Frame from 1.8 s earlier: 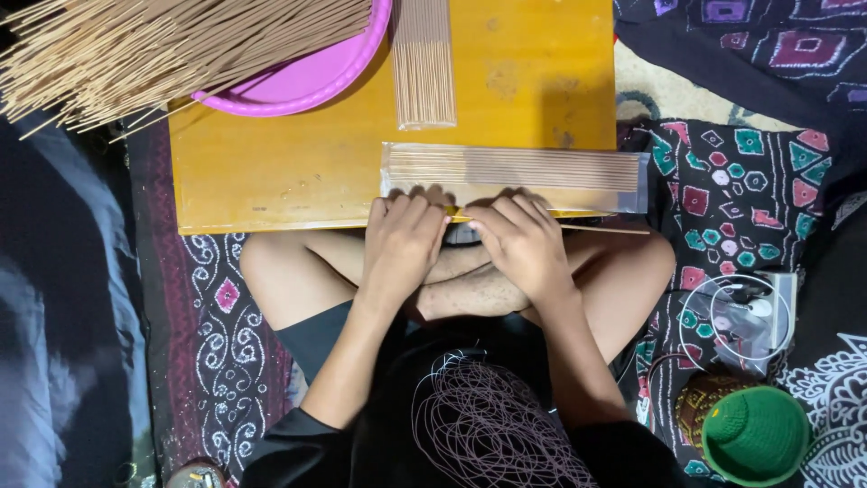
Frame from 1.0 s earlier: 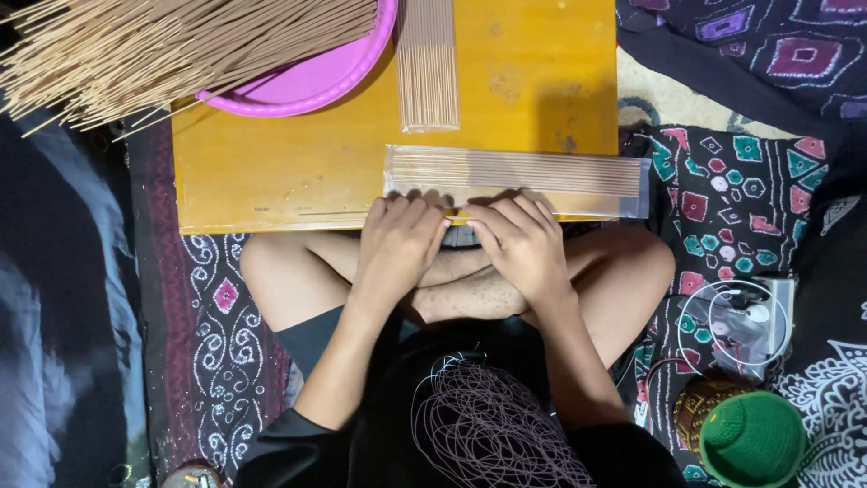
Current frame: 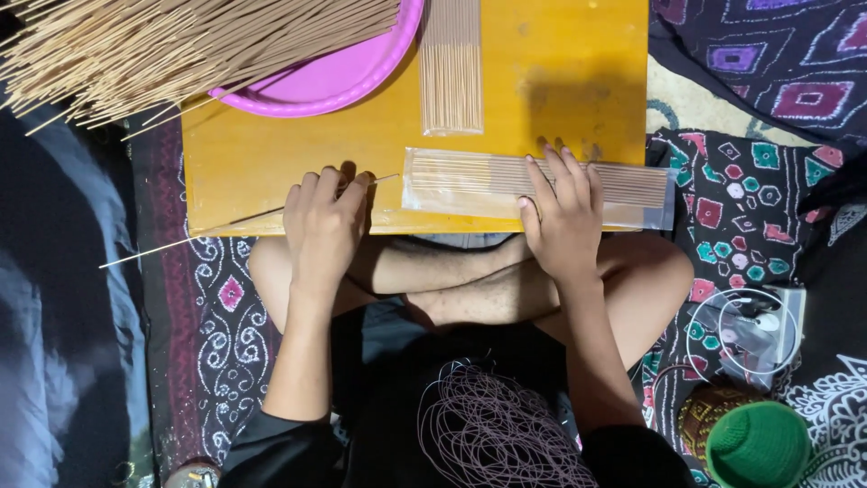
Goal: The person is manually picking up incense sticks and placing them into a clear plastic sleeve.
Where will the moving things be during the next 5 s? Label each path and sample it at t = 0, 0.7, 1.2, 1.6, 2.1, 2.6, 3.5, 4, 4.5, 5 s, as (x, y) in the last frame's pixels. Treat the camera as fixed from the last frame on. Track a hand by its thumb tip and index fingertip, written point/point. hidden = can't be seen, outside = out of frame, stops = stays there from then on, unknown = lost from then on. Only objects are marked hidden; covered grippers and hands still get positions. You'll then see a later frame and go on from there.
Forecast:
thin incense stick: (252, 221) (307, 214) (351, 192) (347, 192) (359, 185) (377, 191) (418, 195) (424, 198) (449, 194) (454, 195)
left hand: (365, 178)/(369, 180) (352, 204)/(346, 182) (397, 188)/(373, 191) (359, 193)/(355, 193) (389, 187)/(388, 193) (356, 191)/(353, 182) (370, 192)/(361, 195) (346, 196)/(340, 199) (387, 189)/(381, 190) (360, 191)/(358, 192)
right hand: (522, 193)/(526, 158) (519, 200)/(523, 160) (519, 199)/(523, 158) (514, 201)/(520, 158) stops

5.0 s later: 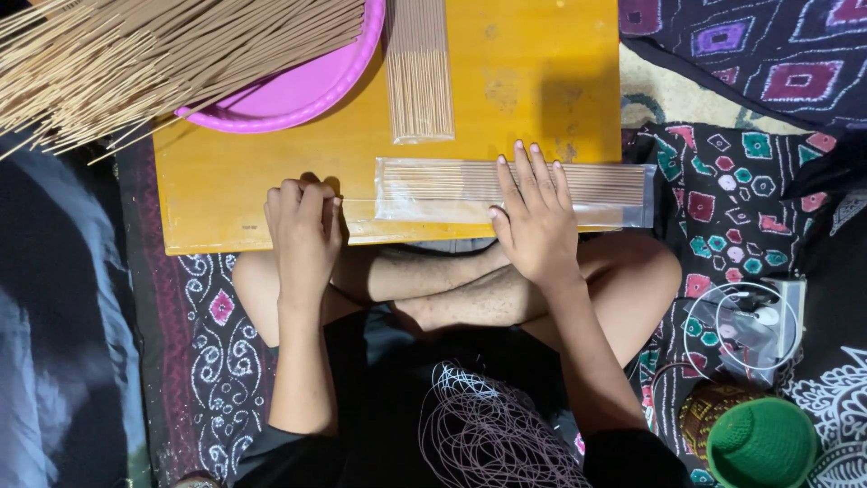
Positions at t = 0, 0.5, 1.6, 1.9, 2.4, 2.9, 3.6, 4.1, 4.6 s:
thin incense stick: (433, 199) (438, 199) (484, 197) hidden hidden hidden hidden hidden hidden
left hand: (339, 200)/(336, 201) (330, 194)/(328, 191) (375, 186)/(358, 193) (378, 185)/(368, 190) (384, 192)/(372, 190) (383, 192)/(371, 189) (385, 154)/(370, 172) stops

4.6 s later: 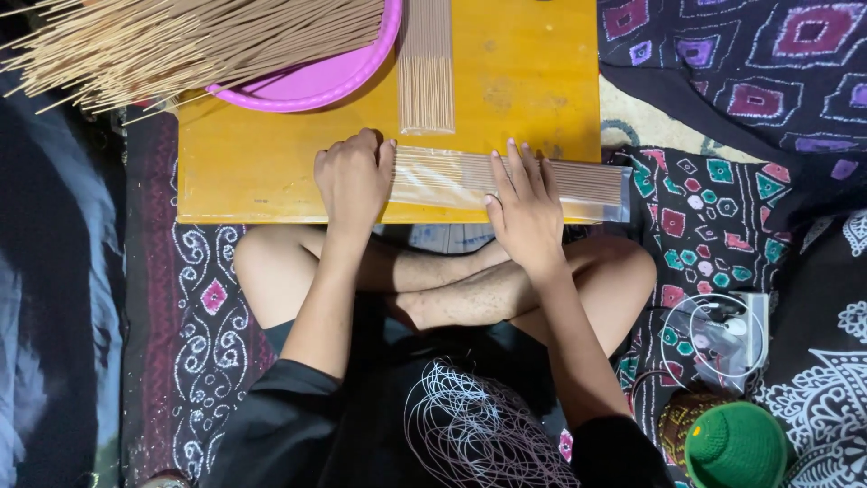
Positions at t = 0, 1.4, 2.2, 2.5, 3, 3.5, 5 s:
pair of incense sticks: hidden hidden hidden hidden (289, 46) (382, 147) (463, 182)
clear plastic sleeve of incense sticks: (504, 183) (506, 172) (506, 161) stops
left hand: (390, 141)/(378, 156) (386, 138)/(378, 160) (213, 65)/(203, 41) (211, 62)/(200, 54) (221, 77)/(224, 84) (334, 142)/(330, 145) (384, 184)/(384, 186)
right hand: (487, 192)/(491, 151) (503, 174)/(516, 190) (328, 73)/(313, 64) (309, 79)/(293, 66) (332, 75)/(319, 32) (455, 138)/(456, 142) (579, 166)/(592, 139)

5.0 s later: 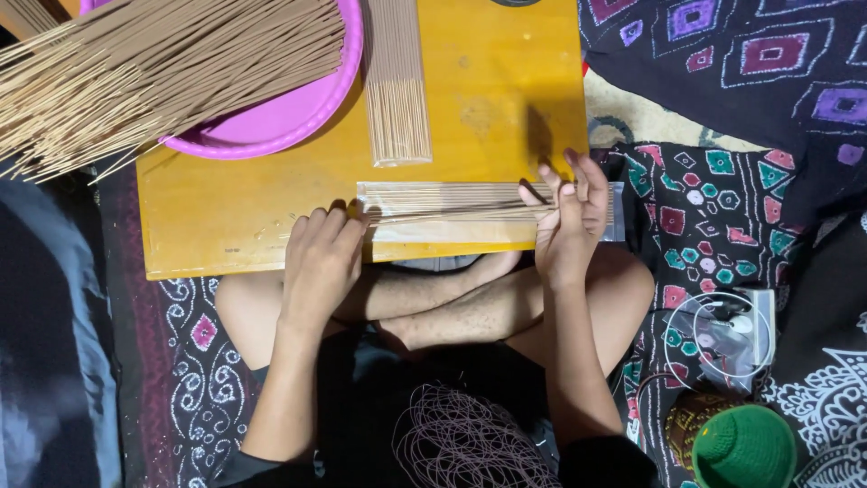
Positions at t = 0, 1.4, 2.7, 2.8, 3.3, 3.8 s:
pair of incense sticks: (447, 213) (247, 236) (315, 225) (325, 220) (372, 219) (395, 219)
left hand: (363, 223)/(363, 225) (244, 240)/(238, 237) (313, 234)/(313, 226) (320, 228)/(319, 221) stops
right hand: (571, 186)/(584, 155) (462, 215)/(462, 206) (460, 217)/(459, 189) (452, 221)/(451, 184) (449, 224)/(444, 182) (448, 224)/(443, 180)

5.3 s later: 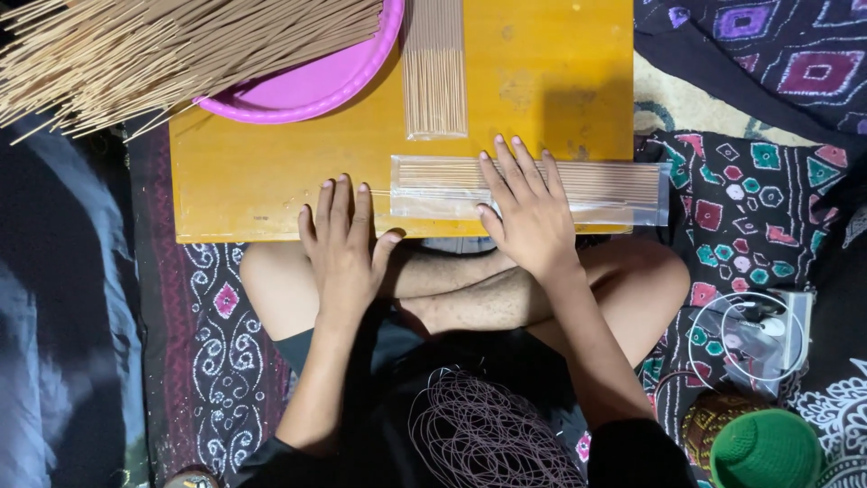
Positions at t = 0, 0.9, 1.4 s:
left hand: (405, 235)/(367, 187) (406, 221)/(377, 177) (455, 237)/(433, 177)

